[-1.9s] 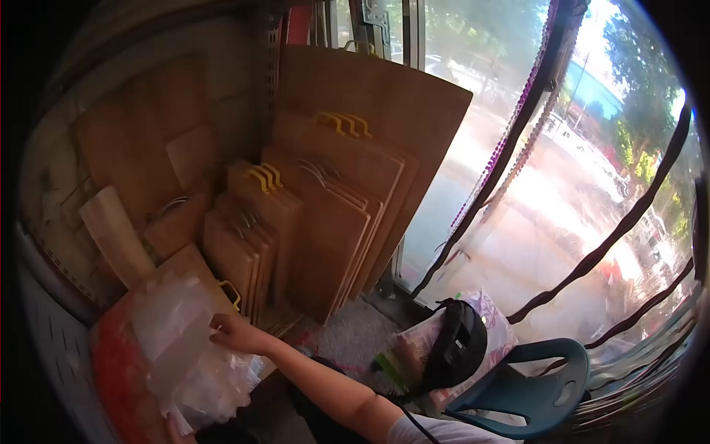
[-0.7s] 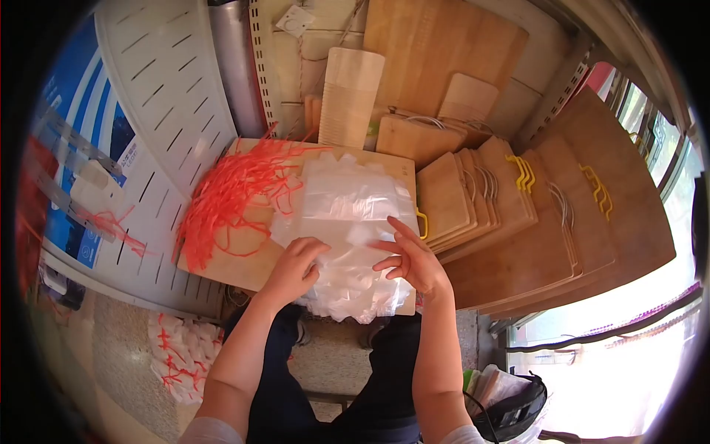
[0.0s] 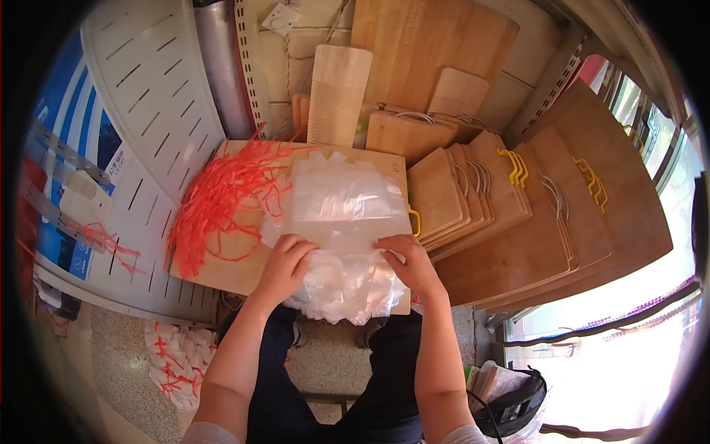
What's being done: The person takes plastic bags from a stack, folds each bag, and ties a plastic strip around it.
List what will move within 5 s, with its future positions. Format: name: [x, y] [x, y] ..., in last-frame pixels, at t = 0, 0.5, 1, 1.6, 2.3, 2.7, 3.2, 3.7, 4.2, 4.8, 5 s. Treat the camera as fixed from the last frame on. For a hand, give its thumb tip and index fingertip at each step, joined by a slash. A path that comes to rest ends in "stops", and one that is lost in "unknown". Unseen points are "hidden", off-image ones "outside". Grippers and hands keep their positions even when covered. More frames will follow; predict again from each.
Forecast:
translucent white plastic bag: [349, 222] [347, 227] [349, 231] [350, 232] [349, 227] [352, 228] [354, 244] [330, 392] [331, 390] [328, 389] [327, 394]
left hand: [309, 260]/[312, 249] [307, 269]/[307, 263] [310, 286]/[325, 253] [315, 289]/[332, 269] [319, 258]/[315, 245] [343, 276]/[348, 249] [332, 285]/[347, 268] [325, 428]/[333, 417] [273, 360]/[277, 353] [281, 371]/[284, 358] [274, 363]/[278, 356]
right hand: [386, 255]/[378, 245] [389, 275]/[379, 265] [386, 284]/[370, 262] [384, 284]/[374, 272] [379, 253]/[386, 244] [380, 255]/[393, 239] [425, 252]/[389, 269] [379, 383]/[372, 379] [372, 381]/[369, 374] [375, 374]/[369, 365] [374, 372]/[369, 369]

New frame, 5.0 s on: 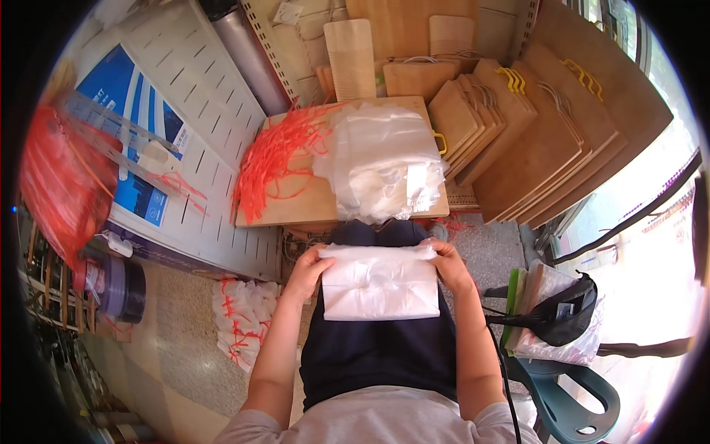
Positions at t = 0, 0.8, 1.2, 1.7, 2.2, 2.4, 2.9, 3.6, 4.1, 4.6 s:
translucent white plastic bag: [379, 283] [382, 288] [381, 291] [378, 275] [377, 279] [377, 280] [377, 281] [375, 282] [350, 323] [352, 297]
left hand: [331, 259]/[334, 252] [357, 254]/[357, 249] [355, 270]/[362, 247] [348, 259]/[351, 248] [352, 279]/[368, 259] [360, 291]/[376, 268] [356, 289]/[370, 271] [356, 289]/[362, 273] [333, 313]/[332, 309] [297, 226]/[298, 226]
right hand: [420, 256]/[415, 252] [421, 268]/[418, 264] [413, 276]/[416, 262] [412, 264]/[408, 256] [408, 287]/[401, 274] [406, 289]/[402, 277] [397, 312]/[394, 289] [407, 300]/[404, 286] [390, 322]/[388, 314] [364, 303]/[358, 304]

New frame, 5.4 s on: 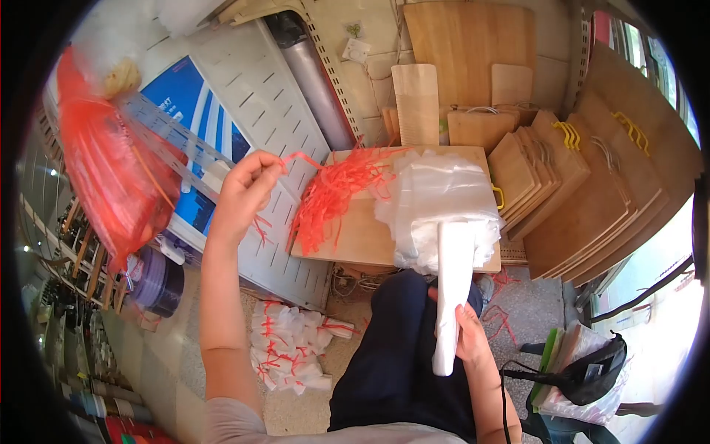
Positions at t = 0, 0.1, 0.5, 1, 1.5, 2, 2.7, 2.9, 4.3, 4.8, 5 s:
translucent white plastic bag: [453, 294] [464, 285] [390, 309] [410, 318] [405, 330] [393, 342] [390, 344] [384, 341] [387, 350] [384, 359] [382, 363]
red plastic strip: [291, 159] [305, 197] [320, 279] [320, 320] [385, 348] [403, 353] [391, 342] [385, 337] [383, 343] [391, 344] [392, 345]
left hand: [277, 170]/[281, 174] [286, 206]/[291, 208] [291, 262]/[299, 265] [242, 311]/[242, 308] [374, 357]/[377, 355] [372, 330]/[375, 331] [379, 349]/[382, 344] [374, 342]/[374, 338] [381, 333]/[383, 337] [387, 345]/[393, 340] [414, 337]/[420, 332]
right hand: [458, 303]/[440, 293] [468, 296]/[449, 280] [403, 317]/[371, 308] [423, 321]/[408, 322] [412, 340]/[413, 338] [410, 360]/[401, 352] [410, 337]/[406, 328] [406, 341]/[404, 330] [392, 349]/[389, 338] [389, 339]/[388, 338] [391, 349]/[388, 344]

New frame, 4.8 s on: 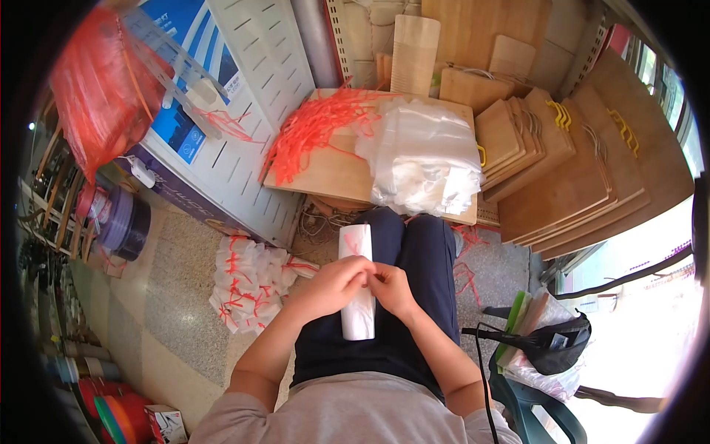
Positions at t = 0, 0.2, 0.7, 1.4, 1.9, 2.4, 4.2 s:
translucent white plastic bag: [357, 293] [355, 298] [363, 287] [365, 289] [366, 288] [371, 283] hidden
left hand: [364, 276]/[371, 271] [392, 271]/[397, 266] [354, 282]/[361, 268] [346, 289]/[351, 295] [360, 278]/[367, 275] [343, 280]/[340, 278] unknown
right hand: [363, 274]/[361, 273] [364, 285]/[361, 279] [378, 269]/[374, 287] [378, 287]/[371, 286] [373, 284]/[374, 276] [385, 283]/[393, 286] unknown

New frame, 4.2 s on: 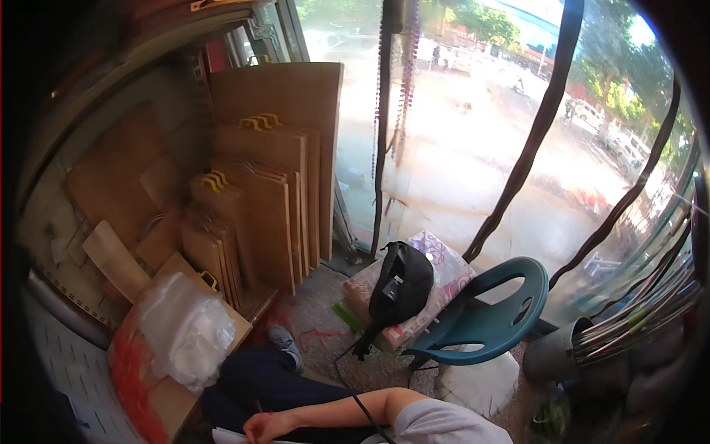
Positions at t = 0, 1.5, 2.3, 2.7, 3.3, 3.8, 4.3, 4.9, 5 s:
translucent white plastic bag: hidden hidden hidden hidden [148, 346] [164, 317] [164, 309] [114, 318] [115, 329]

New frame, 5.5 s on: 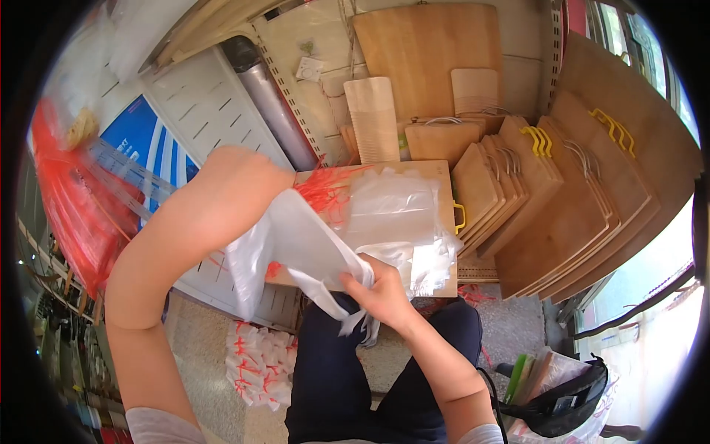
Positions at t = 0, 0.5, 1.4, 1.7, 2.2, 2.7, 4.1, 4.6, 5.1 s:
translucent white plastic bag: [302, 239] [387, 227] [377, 234] [381, 233] [383, 230] [383, 235] [370, 306] [353, 373] [352, 367]
left hand: [271, 190]/[275, 188] [352, 202]/[344, 185] [339, 241]/[339, 248] [337, 248]/[339, 242] [339, 259]/[339, 255] [330, 259]/[334, 261] [316, 354]/[315, 355] [305, 393]/[301, 384] [320, 350]/[312, 329]
right hand: [343, 277]/[342, 265] [401, 249]/[402, 245] [425, 257]/[418, 256] [422, 256]/[423, 259] [425, 254]/[429, 262] [425, 251]/[421, 258] [424, 339]/[420, 331] [390, 401]/[414, 386] [405, 371]/[409, 368]

